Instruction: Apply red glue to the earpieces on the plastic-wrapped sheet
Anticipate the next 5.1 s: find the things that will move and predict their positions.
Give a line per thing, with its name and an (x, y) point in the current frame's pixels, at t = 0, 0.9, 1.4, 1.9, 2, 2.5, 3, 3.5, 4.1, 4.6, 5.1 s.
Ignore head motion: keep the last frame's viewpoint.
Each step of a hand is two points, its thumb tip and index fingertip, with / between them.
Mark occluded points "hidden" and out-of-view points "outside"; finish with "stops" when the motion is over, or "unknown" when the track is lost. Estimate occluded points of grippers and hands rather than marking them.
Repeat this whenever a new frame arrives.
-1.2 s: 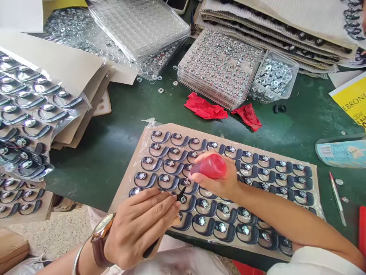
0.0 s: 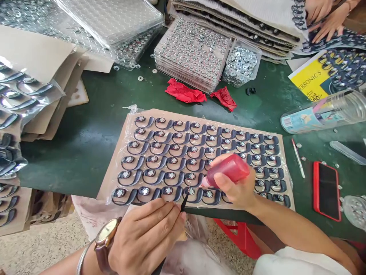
red glue bottle: (228, 170) (219, 182) (223, 179) (221, 177) (223, 177) (221, 180) (219, 189) (232, 163) (217, 166) (221, 160) (218, 159)
black tweezers: (173, 235) (181, 236) (180, 235) (179, 234) (178, 234) (176, 222) (172, 211) (175, 216) (185, 216) (183, 215) (182, 214)
left hand: (172, 233)/(184, 217) (177, 243)/(189, 223) (177, 235)/(188, 224) (177, 233)/(188, 222) (177, 231)/(188, 220) (181, 218)/(191, 214) (178, 206)/(188, 206) (178, 211)/(189, 204) (181, 229)/(191, 207) (182, 222)/(190, 205) (180, 219)/(190, 204)
right hand: (212, 175)/(213, 168) (200, 189)/(207, 180) (205, 184)/(208, 183) (204, 182)/(209, 182) (205, 181)/(210, 183) (204, 186)/(209, 187) (200, 202)/(207, 185) (214, 174)/(217, 167) (200, 171)/(205, 165) (204, 164)/(207, 163) (202, 164)/(204, 165)

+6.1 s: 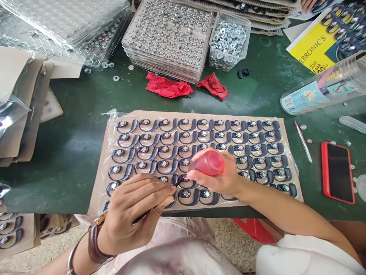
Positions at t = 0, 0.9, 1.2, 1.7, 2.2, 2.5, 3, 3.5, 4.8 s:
red glue bottle: (208, 163) (212, 134) (205, 142) (207, 138) (206, 136) (208, 136) (208, 138) (215, 126) (205, 119)
black tweezers: (160, 201) (169, 203) (172, 200) (175, 198) (174, 198) (173, 197) (165, 189) (158, 176) (174, 178)
left hand: (166, 197)/(177, 194) (166, 206)/(179, 191) (168, 203)/(181, 188) (173, 206)/(183, 190) (169, 204)/(181, 190) (169, 203)/(182, 188) (166, 186)/(180, 179) (165, 175)/(175, 171) (165, 184)/(183, 171)
right hand: (189, 175)/(194, 169) (193, 146)/(197, 141) (187, 154)/(194, 147) (189, 147)/(196, 145) (188, 146)/(194, 144) (191, 144)/(197, 146) (190, 148)/(196, 151) (195, 140)/(199, 141) (188, 127)/(192, 127)

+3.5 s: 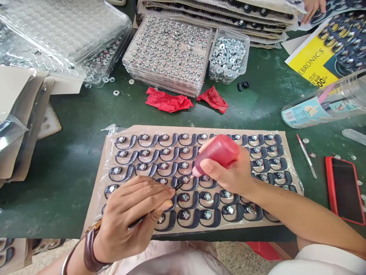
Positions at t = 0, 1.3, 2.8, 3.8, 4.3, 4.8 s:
red glue bottle: (217, 154) (206, 139) (206, 143) (237, 120) (252, 108) (252, 108)
black tweezers: (157, 204) (174, 204) (159, 178) (170, 178) (174, 178) (176, 169)
larger crumpled red cloth: (168, 102) (168, 102) (168, 102) (168, 102) (175, 106) (195, 167)
left hand: (164, 201)/(175, 197) (165, 212)/(183, 195) (166, 177)/(177, 173) unknown
right hand: (196, 166)/(200, 165) (188, 147)/(193, 145) (187, 153)/(192, 153) (219, 106)/(226, 112) (175, 109)/(173, 111) (192, 173)/(194, 171)

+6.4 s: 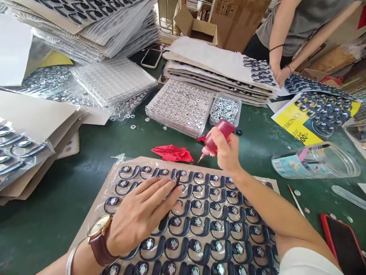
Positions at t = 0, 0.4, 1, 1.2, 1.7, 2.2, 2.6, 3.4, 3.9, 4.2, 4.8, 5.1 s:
red glue bottle: (217, 137) (204, 146) (198, 155) (200, 153) (199, 155) (202, 152) (204, 151) (205, 153) (202, 155) (205, 155) (201, 168) (200, 170)
black tweezers: (173, 191) (174, 196) (177, 201) (177, 202) (176, 202) (176, 202) (175, 200) (172, 194) (165, 183) (162, 177) (173, 221) (172, 223)
left hand: (169, 205)/(181, 192) (178, 199)/(184, 187) (181, 204)/(185, 193) (181, 205)/(186, 193) (180, 205)/(185, 194) (177, 207)/(185, 195) (177, 202)/(184, 191) (178, 193)/(184, 187) (171, 180)/(178, 179) (170, 176)/(176, 176) (176, 221)/(182, 211) (176, 222)/(182, 212)
right hand: (213, 132)/(210, 140) (192, 152)/(193, 155) (184, 164)/(189, 162) (186, 161)/(190, 159) (185, 165)/(190, 163) (187, 159)/(190, 157) (189, 157)/(192, 161) (190, 158)/(192, 160) (186, 163)/(191, 163) (188, 164)/(194, 164) (188, 177)/(190, 174) (185, 178)/(188, 174)

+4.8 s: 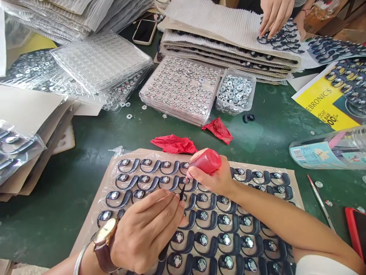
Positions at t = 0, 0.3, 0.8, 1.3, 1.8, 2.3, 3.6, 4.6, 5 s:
red glue bottle: (205, 163) (204, 165) (208, 161) (208, 162) (208, 163) (208, 165) (253, 145) stops
black tweezers: (174, 220) (174, 221) (173, 221) (172, 220) (168, 211) (160, 193) (175, 206) (208, 171) (221, 154)
left hand: (178, 219)/(184, 209) (178, 220)/(185, 209) (178, 218)/(184, 208) (177, 218)/(184, 208) (174, 208)/(184, 203) (169, 188)/(175, 190) (180, 209)/(182, 178) (185, 201)/(188, 184) (184, 203)/(187, 184)
right hand: (190, 171)/(193, 167) (187, 173)/(191, 167) (192, 165)/(195, 167) (193, 166)/(195, 168) (192, 167)/(194, 168) (192, 170)/(194, 167) (185, 210)/(183, 192) (198, 180)/(196, 176) (214, 159)/(212, 158)

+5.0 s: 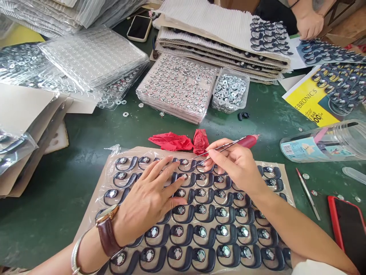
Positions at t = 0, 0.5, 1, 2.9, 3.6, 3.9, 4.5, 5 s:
black tweezers: (218, 149) (225, 154) (232, 178) (227, 146) (235, 152) (240, 156) (257, 205) outside
left hand: (184, 198)/(186, 180) (174, 189)/(179, 177) (183, 194)/(188, 168) (160, 194)/(168, 179) (195, 114)/(193, 104) (197, 113)/(197, 102) (196, 110)/(195, 100) (210, 244)/(213, 214)
right hand: (212, 154)/(209, 154) (211, 158)/(206, 156) (216, 186)/(210, 181) (229, 149)/(220, 135) unknown

